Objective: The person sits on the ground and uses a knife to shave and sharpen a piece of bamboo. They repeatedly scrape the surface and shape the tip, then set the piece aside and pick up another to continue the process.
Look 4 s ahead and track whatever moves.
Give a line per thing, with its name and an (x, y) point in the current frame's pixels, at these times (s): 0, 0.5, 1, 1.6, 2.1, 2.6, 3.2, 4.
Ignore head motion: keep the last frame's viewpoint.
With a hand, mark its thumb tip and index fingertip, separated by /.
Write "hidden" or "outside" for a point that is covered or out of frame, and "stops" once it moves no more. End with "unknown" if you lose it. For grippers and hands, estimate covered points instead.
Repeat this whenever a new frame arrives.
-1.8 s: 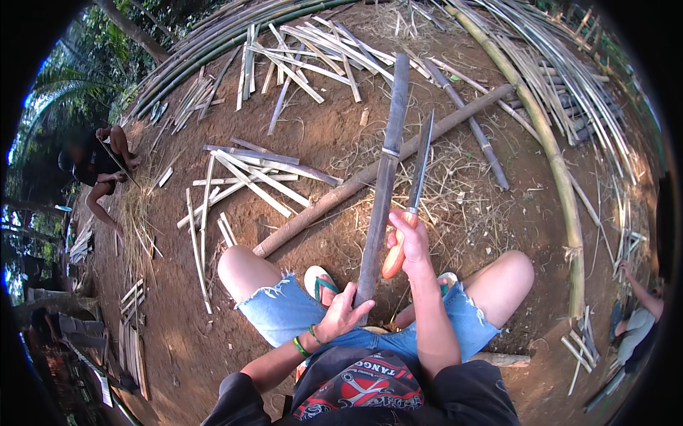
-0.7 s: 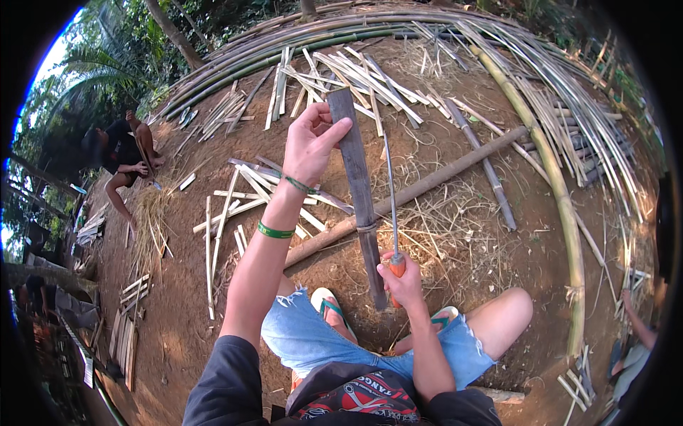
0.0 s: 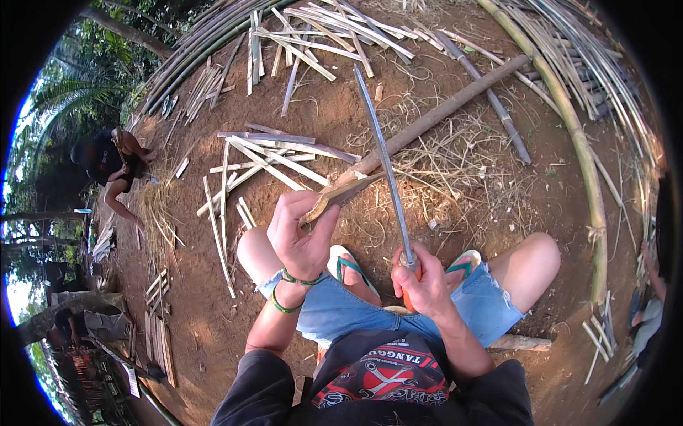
machete knife with orange handle: (394, 197) (329, 216) (355, 204) (347, 209) (374, 204) (373, 211) (378, 206) (362, 208)
wide dark-backed bamboo slat: (341, 193) (346, 220) (346, 216) (341, 211) (346, 212) (341, 198) (336, 206) (322, 203)
left hand: (335, 209)/(316, 197) (343, 245)/(324, 241) (337, 247)/(317, 244) (330, 243)/(310, 239) (326, 243)/(309, 242) (304, 233)/(290, 236) (312, 238)/(291, 239) (290, 225)/(273, 231)
right hand: (393, 268)/(395, 261) (380, 272)/(382, 274) (378, 255)/(387, 257) (382, 251)/(391, 259) (387, 241)/(396, 254) (389, 238)/(402, 260) (387, 238)/(395, 256) (377, 242)/(389, 257)

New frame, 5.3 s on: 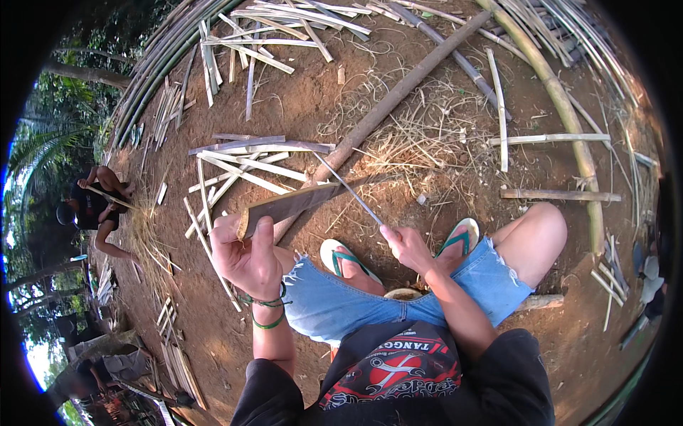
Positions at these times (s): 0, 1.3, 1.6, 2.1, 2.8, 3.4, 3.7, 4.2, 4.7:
machete knife with orange handle: (366, 208) (390, 215) (369, 205) (384, 205) (313, 110) (316, 73) (314, 65) (303, 42) (305, 37)
wide dark-backed bamboo slat: (302, 200) (296, 204) (292, 208) (284, 203) (277, 221) (274, 234) (270, 243) (288, 241) (299, 240)
left hand: (258, 217)/(246, 224) (245, 222)/(235, 231) (241, 232)/(230, 235) (228, 227)/(216, 213) (255, 231)/(237, 229) (259, 254)/(238, 246) (243, 273)/(237, 258) (227, 271)/(254, 257) (246, 255)/(275, 247)
right hand: (385, 225)/(397, 246) (393, 221)/(403, 245) (380, 218)/(394, 237) (386, 213)/(394, 235) (309, 110)/(321, 134) (310, 72)/(324, 96) (307, 60)/(319, 84) (292, 33)/(304, 59) (293, 28)/(308, 53)

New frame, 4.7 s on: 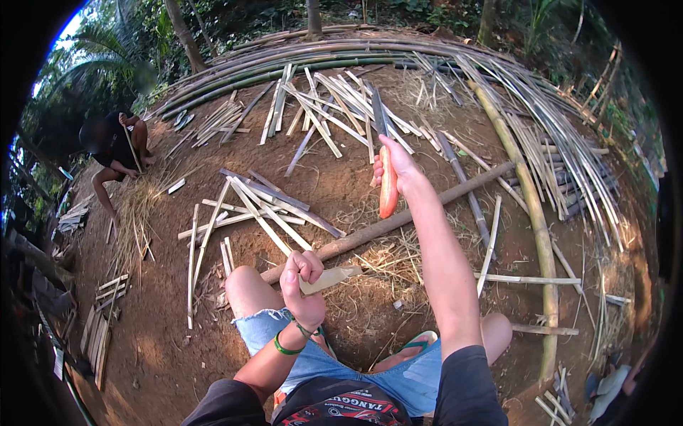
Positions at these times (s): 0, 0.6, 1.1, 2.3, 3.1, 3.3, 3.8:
machete knife with orange handle: (383, 144) (378, 161) (382, 263) (366, 144) (374, 207) (382, 173) (375, 272)
wide dark-backed bamboo slat: (330, 278) (324, 271) (313, 265) hidden (347, 269) (338, 262) (323, 252)
left hand: (288, 269)/(305, 276) (294, 257)/(303, 267) (295, 247)/(302, 258) (318, 277)/(322, 282) (334, 250)/(336, 260) (325, 245)/(331, 254) (307, 232)/(313, 242)
right hand: (379, 133)/(378, 156) (370, 154)/(374, 175) (378, 280)/(384, 294) (356, 151)/(362, 157) (367, 227)/(375, 229) (371, 186)/(379, 191) (372, 312)/(380, 316)

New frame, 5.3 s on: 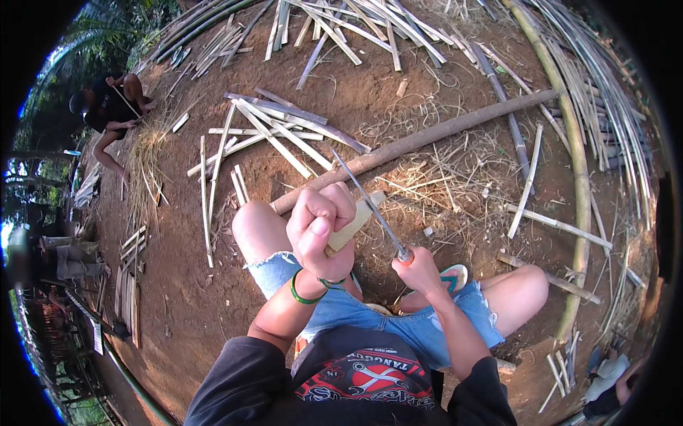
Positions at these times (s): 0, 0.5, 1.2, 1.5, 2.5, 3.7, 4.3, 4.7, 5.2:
machete knife with orange handle: (379, 216) (361, 227) (364, 228) (381, 227) (353, 229) (355, 230) (349, 234) (355, 231) (379, 226)
wide dark-backed bamboo slat: (356, 219) (347, 229) (355, 231) (356, 223) (349, 221) (348, 224) (335, 226) (343, 227) (346, 217)
left hand: (323, 221)/(326, 223) (309, 235)/(315, 240) (321, 250)/(329, 251) (312, 244)/(321, 246) (301, 248)/(312, 250) (291, 242)/(303, 245) (279, 236)/(291, 241) (296, 247)/(306, 249) (288, 244)/(300, 246)
right hand: (396, 260)/(402, 261) (387, 276)/(394, 272) (390, 281)/(397, 277) (397, 271)/(403, 269) (386, 273)/(392, 269) (385, 274)/(391, 270) (383, 280)/(390, 277) (386, 277)/(395, 276) (394, 268)/(401, 268)

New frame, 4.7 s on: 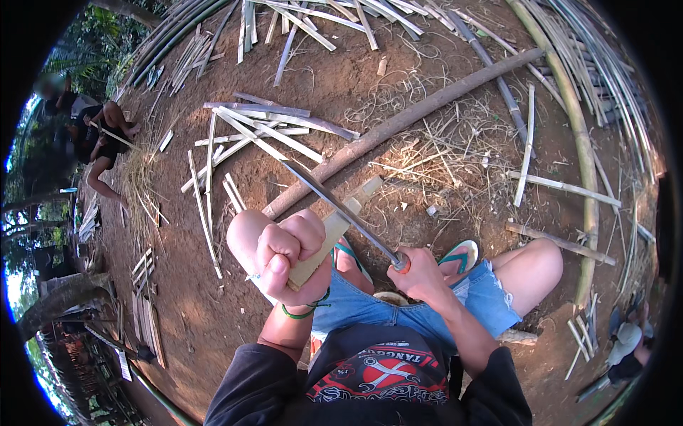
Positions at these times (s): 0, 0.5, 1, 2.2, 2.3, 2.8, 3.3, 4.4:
machete knife with orange handle: (354, 223) (380, 213) (368, 214) (372, 211) (367, 212) (375, 206) (387, 209) (393, 206)
wide dark-backed bamboo slat: (331, 232) (332, 221) (331, 217) (329, 217) (331, 217) (328, 216) stops
left hand: (281, 263)/(295, 261) (273, 261)/(289, 259) (266, 264)/(285, 260) (263, 259)/(279, 257) (267, 260)/(282, 258) (263, 258)/(281, 260) (252, 252)/(269, 253) (244, 246)/(262, 249)
right hand: (393, 267)/(402, 264) (400, 255)/(408, 254) (398, 253)/(404, 251) (398, 247)/(406, 246) (398, 250)/(406, 251) (401, 244)/(408, 245) (407, 237)/(411, 238) (409, 230)/(411, 231)

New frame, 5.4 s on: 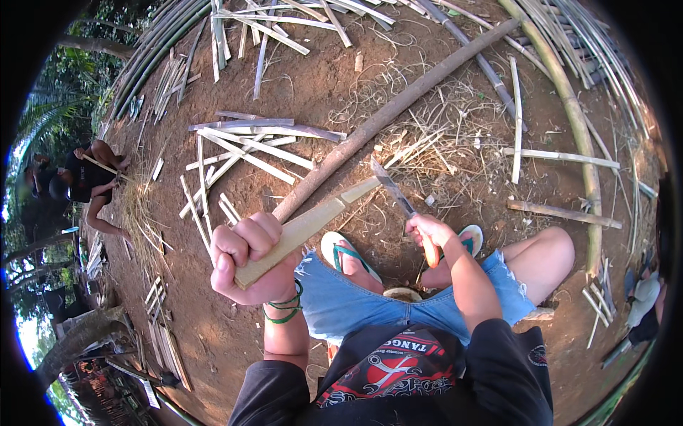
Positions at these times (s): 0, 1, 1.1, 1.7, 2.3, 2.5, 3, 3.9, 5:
machete knife with orange handle: (403, 204) (367, 197) (361, 195) (365, 207) (367, 207) (352, 213) (381, 210) (389, 211) (353, 193)
wide dark-backed bamboo slat: (305, 226) (315, 220) (314, 220) (319, 223) (315, 220) (307, 217) (310, 215) (308, 215) (315, 182)
left hand: (222, 263)/(246, 263) (221, 229)/(247, 235) (221, 228)/(247, 234) (231, 242)/(256, 244) (222, 245)/(251, 246) (213, 243)/(241, 244) (215, 236)/(243, 238) (213, 227)/(240, 231) (201, 141)/(227, 167)
right hand: (410, 227)/(413, 232) (383, 233)/(390, 237) (381, 236)/(389, 239) (379, 252)/(386, 250) (386, 249)/(394, 249) (382, 251)/(389, 250) (394, 244)/(400, 245) (400, 241)/(404, 244) (366, 242)/(376, 246)

